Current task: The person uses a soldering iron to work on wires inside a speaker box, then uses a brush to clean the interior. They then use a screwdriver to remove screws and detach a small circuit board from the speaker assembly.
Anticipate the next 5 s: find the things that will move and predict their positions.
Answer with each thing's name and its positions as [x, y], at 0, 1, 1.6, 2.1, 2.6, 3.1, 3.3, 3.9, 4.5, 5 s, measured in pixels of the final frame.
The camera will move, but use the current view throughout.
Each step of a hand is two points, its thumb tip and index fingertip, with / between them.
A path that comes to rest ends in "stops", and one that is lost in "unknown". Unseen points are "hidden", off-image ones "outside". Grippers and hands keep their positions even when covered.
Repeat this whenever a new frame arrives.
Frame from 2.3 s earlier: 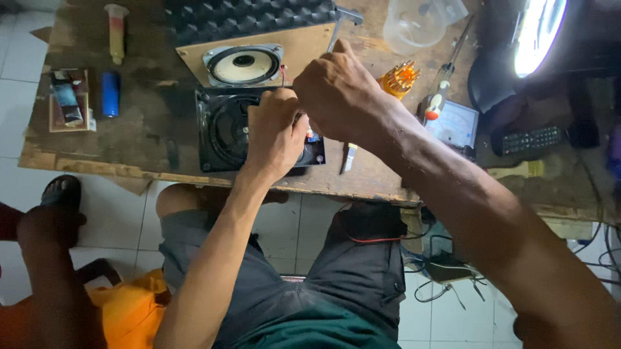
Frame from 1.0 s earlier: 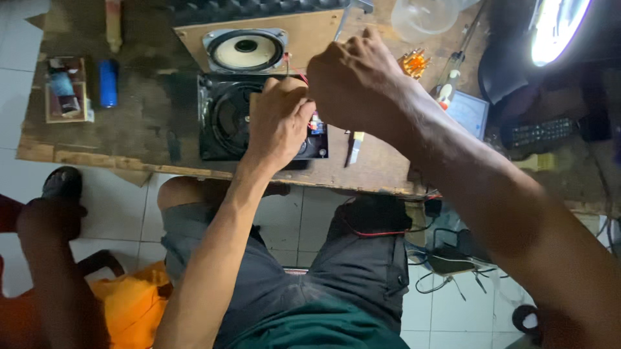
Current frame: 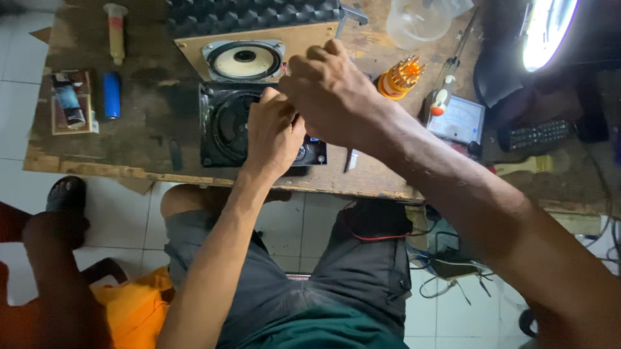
red and yellow screwdriver: hidden hidden hidden hidden [321, 91] [373, 92] [391, 131] [354, 149] [338, 167] [338, 167]
pale yellow utility knife: [353, 157] [353, 157] [353, 157] [353, 157] [353, 157] [353, 157] [353, 157] [353, 157] [353, 157] [363, 95]
left hand: [307, 110]/[293, 132] [303, 113]/[305, 110] [302, 114]/[297, 116] [301, 117]/[305, 111] [307, 117]/[309, 116] [314, 117]/[313, 116] [313, 114]/[312, 117] [351, 86]/[347, 93] [307, 150]/[308, 115] [317, 147]/[322, 107]
right hand: [299, 100]/[297, 103] [313, 90]/[317, 88] [298, 82]/[323, 103] [311, 93]/[313, 89] [323, 107]/[316, 82] [360, 96]/[366, 85] [380, 132]/[385, 127] [348, 154]/[356, 145] [387, 138]/[387, 138] [360, 102]/[361, 94]

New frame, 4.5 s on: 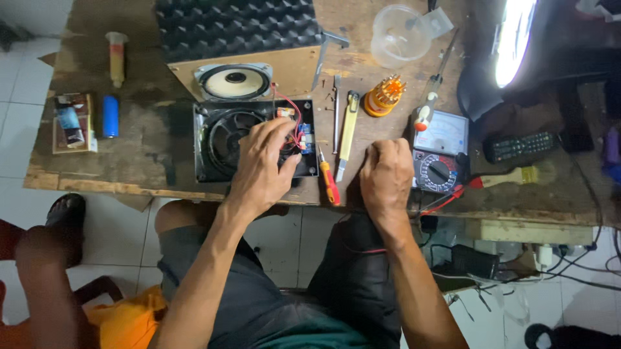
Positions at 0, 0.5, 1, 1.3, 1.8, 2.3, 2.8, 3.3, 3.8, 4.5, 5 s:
red and yellow screwdriver: [328, 179] [328, 179] [327, 162] [327, 162] [327, 161] [326, 159] [326, 161] [325, 159] hidden hidden hidden
pale yellow utility knife: [347, 133] [349, 111] stops
left hand: [297, 164]/[297, 130] [307, 161]/[310, 123] [309, 162]/[311, 128] [309, 161]/[310, 123] [309, 159]/[307, 125] [306, 159]/[306, 124] [297, 158]/[298, 118] [307, 168]/[306, 129] [301, 166]/[303, 133] stops
right hand: [375, 152]/[375, 152] [346, 118]/[347, 110] [328, 165]/[325, 153] [329, 162]/[324, 152] [317, 162]/[323, 145] [330, 161]/[325, 150] [326, 163]/[325, 154] [314, 161]/[322, 148] [310, 153]/[312, 151] stops

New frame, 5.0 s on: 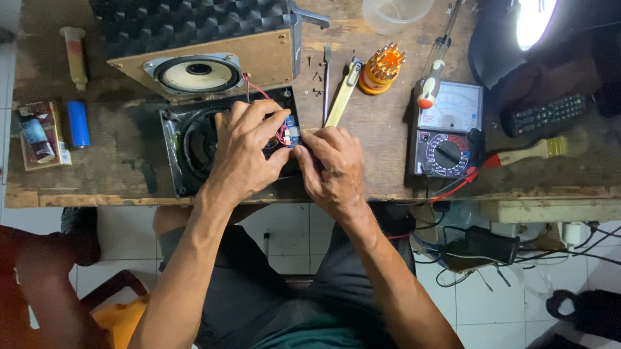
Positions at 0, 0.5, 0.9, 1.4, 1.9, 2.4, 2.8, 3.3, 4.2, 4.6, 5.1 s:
small blue circuit board: [290, 132] [289, 133] [290, 132] [289, 132] [272, 134] [278, 135] [292, 132] [266, 118] [257, 120] [288, 124] [288, 125]
left hand: [288, 157]/[290, 121] [290, 158]/[293, 118] [288, 158]/[292, 119] [287, 158]/[294, 118] [280, 160]/[282, 115] [281, 164]/[286, 118] [289, 156]/[296, 112] [267, 142]/[260, 90] [257, 142]/[257, 102] [264, 138]/[269, 103] [280, 140]/[279, 105]
right hand: [296, 148]/[299, 141] [303, 145]/[301, 138] [295, 146]/[300, 130] [296, 144]/[298, 130] [311, 138]/[309, 128] [310, 140]/[313, 124] [302, 153]/[303, 139] [303, 147]/[304, 138] [304, 140]/[306, 129] [298, 138]/[302, 129] [296, 145]/[295, 111]

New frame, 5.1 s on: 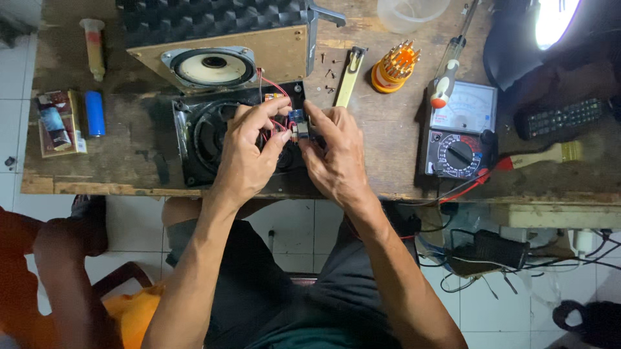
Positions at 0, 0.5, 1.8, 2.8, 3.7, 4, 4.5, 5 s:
left hand: [290, 138]/[289, 104] [286, 135]/[284, 111] [290, 125]/[278, 113] [255, 115]/[261, 110] [274, 141]/[279, 138] [277, 138]/[278, 121] [264, 134]/[261, 137] [283, 142]/[279, 128]
right hand: [305, 144]/[305, 110] [304, 131]/[302, 100] [295, 132]/[291, 106] [292, 136]/[292, 111] [306, 135]/[316, 109] [303, 137]/[314, 112] stops

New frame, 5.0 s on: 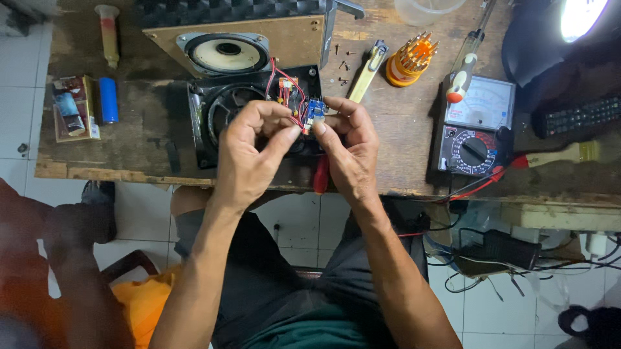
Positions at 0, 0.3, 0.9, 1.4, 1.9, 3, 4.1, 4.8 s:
red and yellow screwdriver: [321, 172] [321, 172] [321, 172] [321, 172] [321, 172] [321, 172] [325, 165] [372, 114]
small blue circuit board: [314, 114] [315, 122] [313, 122] [310, 117] [313, 118] [339, 144] [335, 132] [335, 132]
black plastic speaker housing: [255, 117] [255, 117] [255, 117] [255, 117] [255, 117] [255, 117] [248, 112] [225, 110]
left hand: [298, 132]/[294, 118] [301, 127]/[292, 112] [291, 115]/[277, 113] [288, 108]/[268, 109] [293, 119]/[293, 118] [266, 101]/[273, 105] [319, 160]/[320, 135] [291, 165]/[287, 152]
right hand: [316, 127]/[327, 102] [327, 123]/[330, 106] [309, 129]/[315, 104] [306, 126]/[312, 102] [309, 129]/[318, 103] [342, 157]/[350, 125] [318, 184]/[332, 162] [367, 143]/[361, 130]

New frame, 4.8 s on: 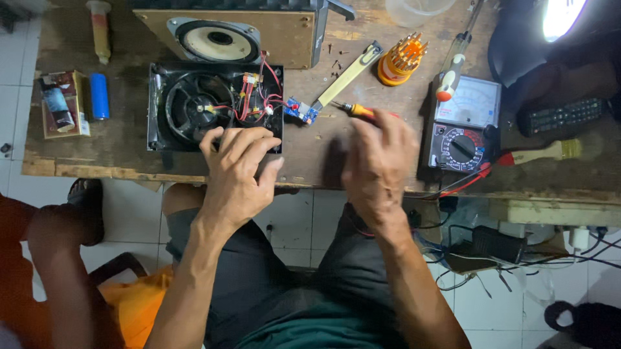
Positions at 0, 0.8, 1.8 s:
small blue circuit board: [302, 111] [299, 148] [299, 155]
left hand: [283, 162]/[278, 149] [302, 180]/[305, 161] [301, 169]/[293, 160]
right hand: [357, 140]/[351, 127] [315, 180]/[303, 163] outside

